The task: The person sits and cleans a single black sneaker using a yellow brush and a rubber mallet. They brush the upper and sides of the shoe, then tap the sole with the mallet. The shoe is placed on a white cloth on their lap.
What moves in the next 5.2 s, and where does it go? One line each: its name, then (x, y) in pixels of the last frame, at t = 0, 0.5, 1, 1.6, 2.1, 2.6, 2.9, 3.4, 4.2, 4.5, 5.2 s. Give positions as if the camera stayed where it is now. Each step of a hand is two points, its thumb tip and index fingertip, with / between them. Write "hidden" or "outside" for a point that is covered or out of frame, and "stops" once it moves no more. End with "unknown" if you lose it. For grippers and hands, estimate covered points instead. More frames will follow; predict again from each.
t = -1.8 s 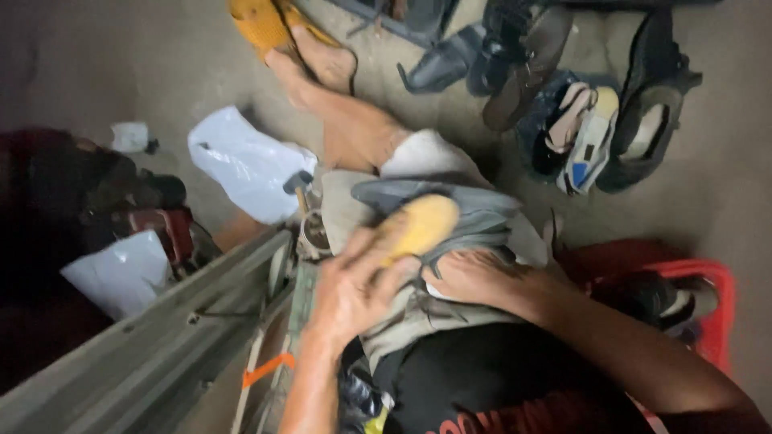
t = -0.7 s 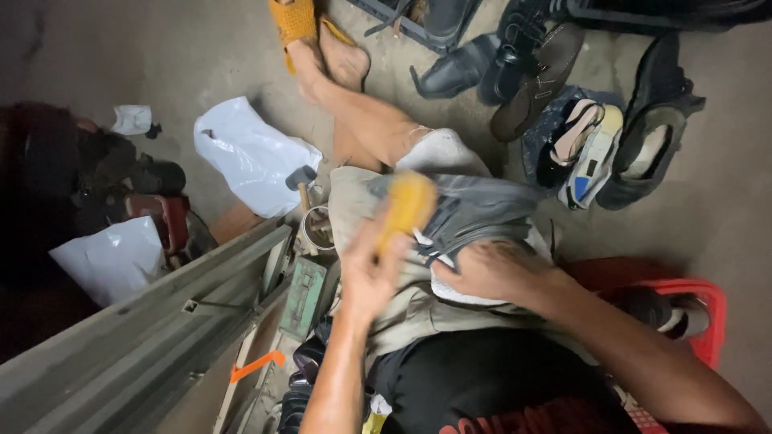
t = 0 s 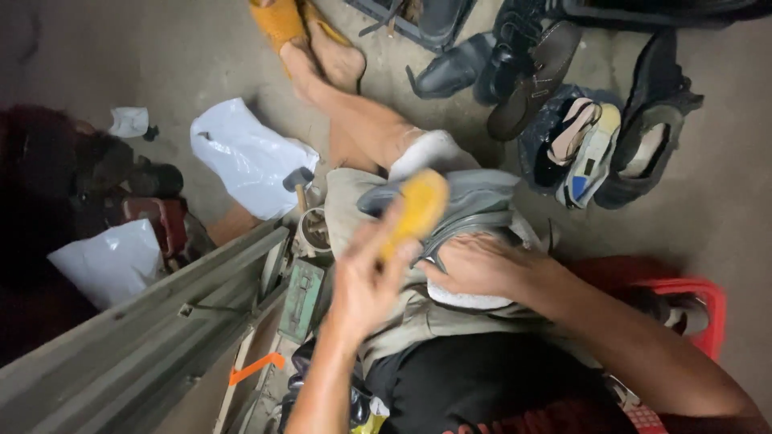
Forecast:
yellow shoe brush: (414, 213) (362, 202) (375, 219) (396, 187) (394, 182) (408, 185) (381, 173) (378, 178) (397, 184) (383, 194) (383, 178)
black sneaker with teal insole: (458, 207) (444, 181) (431, 215) (455, 223) (453, 223) (453, 224) (438, 220) (445, 184) (465, 175) (463, 169) (442, 157)
left hand: (405, 241)/(396, 202) (366, 226)/(354, 193) (385, 254)/(368, 218) (410, 233)/(405, 199) (407, 224)/(402, 196) (409, 221)/(400, 188) (392, 209)/(375, 172) (391, 218)/(371, 179) (400, 207)/(386, 175) (393, 213)/(371, 186) (397, 188)/(366, 162)
right hand: (422, 258)/(466, 269) (422, 247)/(452, 244) (445, 203)/(444, 225) (480, 139)/(451, 164) (472, 136)/(428, 166) (460, 138)/(432, 163) (456, 186)/(432, 154) (426, 280)/(437, 209) (448, 220)/(443, 204) (417, 206)/(430, 188) (424, 183)/(428, 174)

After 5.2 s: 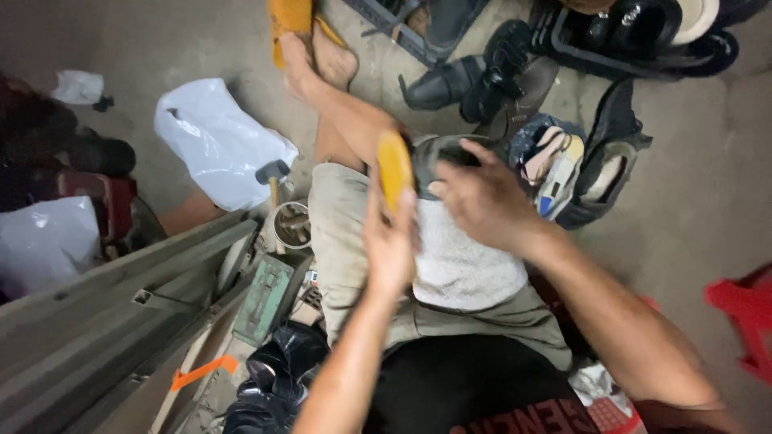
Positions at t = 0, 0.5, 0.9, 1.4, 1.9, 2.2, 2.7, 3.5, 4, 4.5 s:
yellow shoe brush: (394, 176) (384, 190) (382, 196) (407, 209) (379, 190) (383, 198) (363, 179) (380, 185) (396, 203) (444, 236)
black sneaker with teal insole: (456, 163) (459, 144) (429, 174) (438, 183) (436, 192) (445, 192) (435, 190) (456, 197) (478, 227) (470, 215)
left hand: (409, 186)/(378, 159) (391, 215)/(372, 183) (390, 221)/(371, 185) (405, 230)/(386, 194) (389, 220)/(374, 186) (401, 227)/(389, 196) (377, 203)/(365, 172) (391, 213)/(382, 179) (401, 235)/(398, 202) (439, 258)/(446, 217)
right hand: (436, 186)/(439, 178) (417, 218)/(427, 175) (431, 255)/(427, 234) (453, 246)/(447, 234) (451, 224)/(474, 239) (456, 230)/(478, 243) (446, 213)/(458, 250) (491, 211)/(505, 231) (485, 277)/(496, 295) (470, 269)/(481, 285)

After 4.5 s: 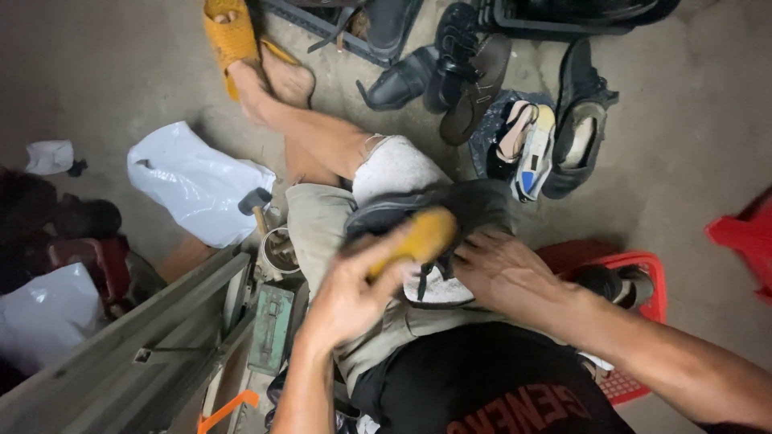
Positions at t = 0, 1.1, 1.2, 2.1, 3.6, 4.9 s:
yellow shoe brush: (413, 241) (413, 218) (437, 237) (371, 172) (300, 238) (324, 236)
black sneaker with teal insole: (440, 211) (441, 196) (433, 190) (437, 185) (483, 154) outside
left hand: (412, 264)/(410, 223) (431, 246)/(417, 212) (436, 254)/(423, 221) (378, 195)/(359, 167) (309, 259)/(286, 236) (331, 245)/(307, 233)
right hand: (451, 266)/(466, 278) (496, 169)/(456, 185) (490, 179)/(464, 190) (444, 232)/(459, 207) (491, 200)/(513, 218) outside

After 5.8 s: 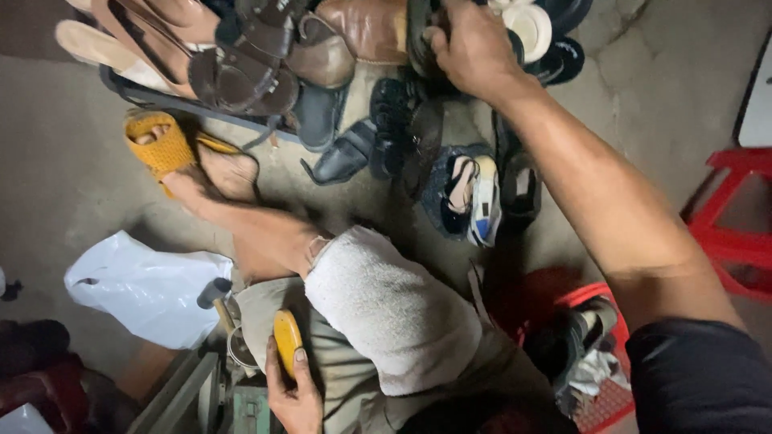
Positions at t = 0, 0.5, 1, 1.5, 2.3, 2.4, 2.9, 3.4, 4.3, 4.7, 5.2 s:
yellow shoe brush: (288, 345) (290, 338) (295, 337) (297, 339) (328, 365) (308, 365) (295, 347) (290, 336) (291, 351) (300, 361) (308, 369)
dark shoe with beige insole: (520, 187) (520, 187) (522, 180) (520, 242) (388, 289) (422, 255) (451, 173) (446, 166) stops
black lace-up sneaker: (507, 133) (507, 133) (507, 133) (507, 133) (507, 133) (507, 133) (507, 133) (521, 134) (487, 189) (473, 319) (489, 364)
left hand: (296, 352)/(270, 342) (295, 350)/(269, 339) (302, 349)/(277, 337) (303, 349)/(276, 336) (334, 385)/(305, 358) (314, 384)/(288, 361) (288, 360)/(282, 346) (288, 359)/(280, 345) (293, 362)/(285, 345) (308, 378)/(294, 360) (312, 386)/(300, 360)
right hand: (433, 29)/(439, 11) (479, 230)/(484, 215) (512, 188)/(518, 194) (536, 203)/(531, 192) (411, 351)/(417, 349) (443, 302)/(444, 308) (446, 219)/(448, 218) (527, 167)/(532, 147) (521, 221)/(522, 200) (553, 407)/(536, 371) (651, 431)/(573, 407)

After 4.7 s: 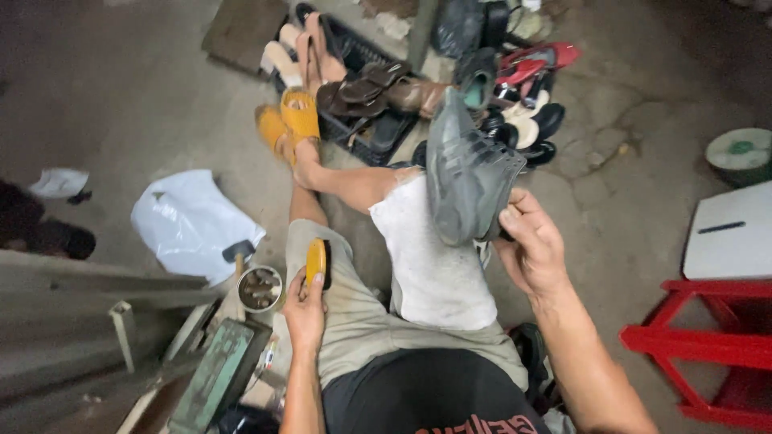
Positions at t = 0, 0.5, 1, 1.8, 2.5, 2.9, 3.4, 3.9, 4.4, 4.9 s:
yellow shoe brush: (317, 264) (325, 264) (314, 257) (240, 287) (256, 311) (264, 293) (254, 281) (252, 282) (252, 282) hidden
black lace-up sneaker: (468, 171) (473, 187) (487, 207) (474, 210) (474, 208) (484, 200) (494, 192) (511, 199) (491, 198) (446, 193)
rubber mallet with wooden handle: (239, 258) (239, 258) (239, 258) (239, 258) (239, 258) (239, 258) (239, 258) (240, 261) (229, 264) (175, 170)
left hand: (318, 278)/(308, 272) (323, 276)/(316, 266) (306, 275)/(302, 265) (247, 302)/(249, 304) (265, 334)/(265, 340) (270, 317)/(264, 308) (240, 299)/(241, 302) (233, 294)/(237, 289) (229, 294)/(214, 319) (229, 234)/(232, 245)
right hand: (505, 214)/(498, 200) (555, 210)/(515, 193) (531, 247)/(513, 223) (506, 247)/(501, 232) (498, 249)/(508, 254) (512, 233)/(535, 247) (516, 214)/(518, 204) (537, 223)/(544, 225) (513, 225)/(512, 233) (450, 223)/(454, 234)

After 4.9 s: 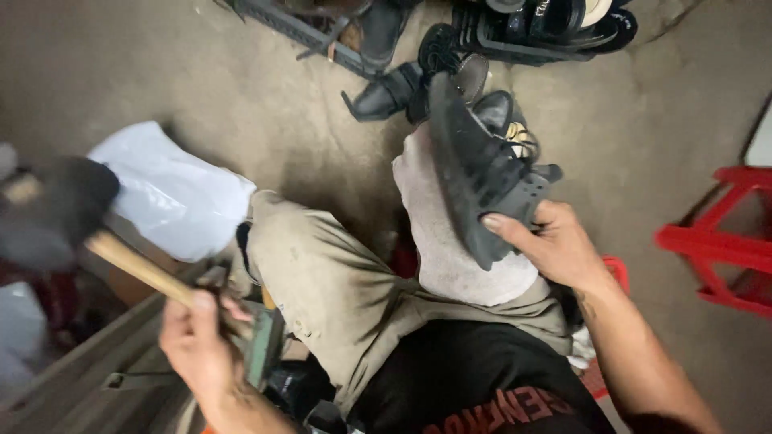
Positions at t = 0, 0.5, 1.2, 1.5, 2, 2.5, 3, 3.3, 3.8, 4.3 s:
black lace-up sneaker: (485, 175) (461, 176) (476, 174) (485, 174) (479, 175) (506, 205) (524, 214) (512, 218) (511, 216) (528, 232)
rubber mallet with wooden handle: (84, 229) (447, 230) (445, 221) (419, 223) (418, 207) (412, 194) (403, 195) (352, 179) (357, 178) (416, 201)
left hand: (202, 288)/(212, 295) (412, 271)/(417, 267) (430, 255)/(424, 270) (416, 255)/(411, 281) (411, 239)/(410, 250) (408, 219)/(417, 237) (392, 213)/(406, 225) (362, 209)/(378, 211) (373, 201)/(372, 194) (427, 232)/(414, 223)
right hand: (492, 223)/(498, 235) (472, 246)/(516, 242) (498, 229)/(484, 209) (503, 228)/(489, 212) (505, 226)/(493, 212) (533, 257)/(546, 258) (548, 270)/(570, 274) (544, 269)/(563, 273) (553, 255)/(569, 256) (559, 299)/(563, 270)

